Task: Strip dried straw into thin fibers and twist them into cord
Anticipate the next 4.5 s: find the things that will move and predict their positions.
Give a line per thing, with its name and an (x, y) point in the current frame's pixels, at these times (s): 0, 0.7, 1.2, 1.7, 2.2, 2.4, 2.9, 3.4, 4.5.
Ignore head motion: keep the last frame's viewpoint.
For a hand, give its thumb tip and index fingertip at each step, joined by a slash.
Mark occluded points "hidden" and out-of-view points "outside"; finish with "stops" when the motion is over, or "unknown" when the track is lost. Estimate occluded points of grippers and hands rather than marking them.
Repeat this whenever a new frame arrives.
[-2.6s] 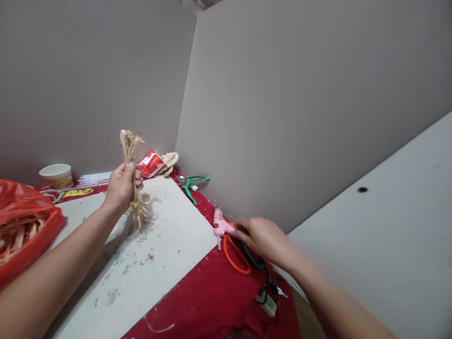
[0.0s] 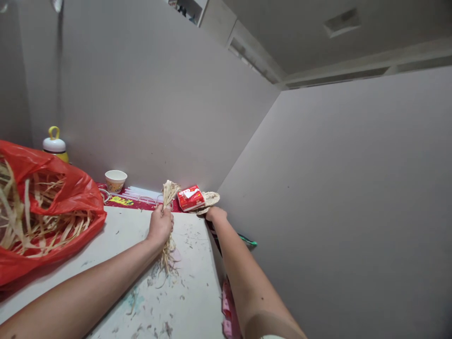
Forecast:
bundle of dried straw: (167, 224) (166, 220) (165, 210) (162, 197) (160, 200) (159, 198) (161, 198) (164, 197) (157, 175)
small red scissors: hidden hidden (235, 221) (171, 295) (185, 273) (205, 247) (187, 226) (191, 215) (215, 232)
left hand: (171, 206)/(170, 212) (169, 201)/(170, 205) (177, 190)/(176, 194) (176, 184)/(175, 187) (177, 186)/(176, 190) (176, 185)/(175, 189) (179, 185)/(177, 190) (182, 185)/(179, 191) (168, 165)/(172, 171)
right hand: (203, 213)/(209, 212) (220, 208)/(224, 206) (243, 235)/(239, 229) (188, 313)/(181, 305) (187, 295)/(183, 298) (196, 265)/(195, 268) (196, 223)/(179, 244) (193, 211)/(190, 229) (211, 221)/(213, 223)

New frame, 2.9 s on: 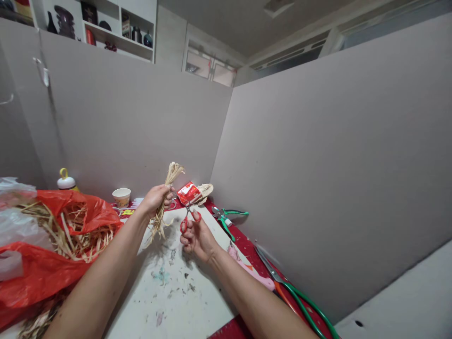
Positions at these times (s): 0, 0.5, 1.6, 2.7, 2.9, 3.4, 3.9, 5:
bundle of dried straw: (163, 200) (165, 198) (156, 184) (166, 196) (175, 203) (199, 220) (201, 225) (196, 247)
pink hot glue gun: (246, 266) (246, 266) (246, 266) (257, 266) (268, 271) (282, 275) stops
small red scissors: (190, 217) (191, 208) (218, 218) (208, 218) stops
left hand: (173, 187)/(173, 190) (175, 186)/(175, 191) (161, 175)/(165, 178) (177, 182)/(179, 187) (187, 188)/(189, 193) (212, 206)/(213, 213) (212, 209)/(213, 213) (197, 245)/(202, 239)
right hand: (193, 210)/(185, 229) (188, 202)/(191, 216) (210, 209)/(213, 210) (268, 271)/(267, 273) (264, 257)/(258, 253) (215, 215)/(214, 227) (213, 227)/(210, 219) (202, 238)/(206, 243)

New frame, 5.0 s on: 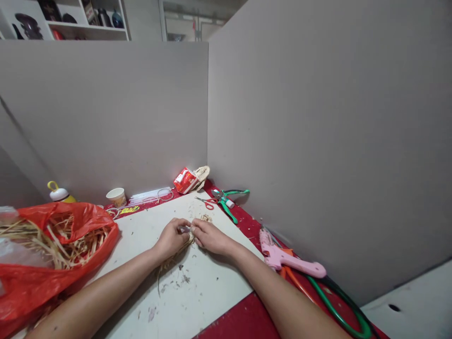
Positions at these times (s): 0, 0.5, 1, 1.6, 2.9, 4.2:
bundle of dried straw: (185, 239) (185, 244) (185, 249) (177, 262) (178, 257) (182, 266)
left hand: (187, 237)/(192, 230) (194, 230)/(191, 233) (197, 234)/(193, 231) (198, 240)/(196, 246) (196, 236)/(188, 236) (189, 246)/(185, 253)
right hand: (190, 230)/(195, 234) (192, 225)/(196, 228) (207, 236)/(197, 227) (192, 230)/(184, 225) (197, 239)/(196, 242) (193, 239)/(186, 242)

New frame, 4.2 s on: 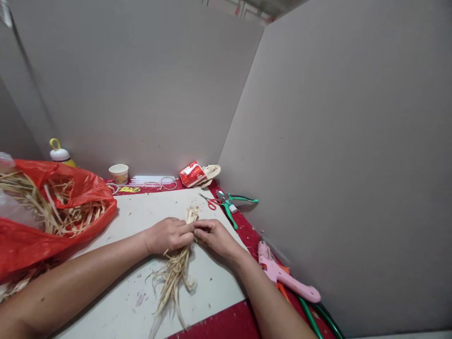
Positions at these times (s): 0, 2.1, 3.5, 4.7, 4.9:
bundle of dried straw: (179, 256) (181, 221) (214, 216) stops
left hand: (191, 239)/(185, 245) (184, 219)/(177, 218) (202, 232)/(199, 240) outside (207, 278)/(197, 292)
right hand: (194, 233)/(187, 234) (204, 217)/(206, 222) (219, 229)/(209, 212) outside/(306, 272) outside

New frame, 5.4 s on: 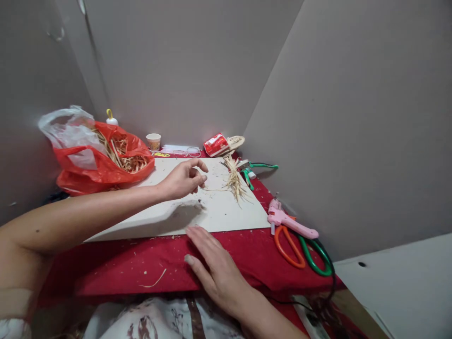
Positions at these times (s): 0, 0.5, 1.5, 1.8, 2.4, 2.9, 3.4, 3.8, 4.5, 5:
left hand: (206, 179)/(207, 173) (191, 176)/(194, 171) (185, 188)/(184, 175) (212, 187)/(210, 178) (191, 192)/(191, 196) (194, 205)/(195, 210) (183, 174)/(182, 174) (182, 174)/(180, 173) (197, 171)/(194, 174) (199, 165)/(195, 172)
right hand: (187, 265)/(183, 234) (140, 281)/(139, 245) (213, 194)/(206, 190) (223, 149)/(220, 157) (208, 180)/(208, 179) (211, 180)/(206, 184) (200, 179)/(197, 183) (186, 194)/(187, 199) (194, 175)/(197, 175) (195, 169)/(198, 165)

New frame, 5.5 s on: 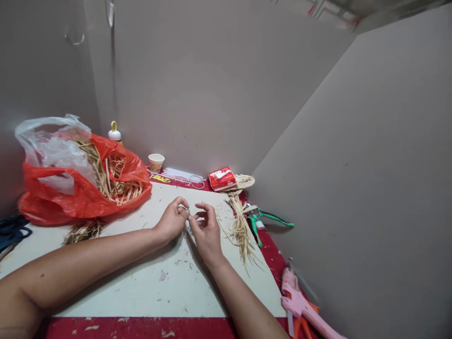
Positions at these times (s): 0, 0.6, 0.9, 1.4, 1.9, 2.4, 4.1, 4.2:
bundle of dried straw: (241, 224) (241, 224) (241, 224) (241, 224) (241, 224) (241, 224) (229, 217) (226, 216)
left hand: (192, 212)/(187, 208) (200, 215)/(200, 214) (194, 219)/(199, 223) (184, 200)/(187, 203) (213, 302)/(202, 305) (196, 322)/(219, 324) unknown
right hand: (192, 216)/(197, 206) (199, 214)/(205, 205) (198, 215)/(204, 205) (186, 227)/(193, 204) (193, 214)/(196, 204) unknown

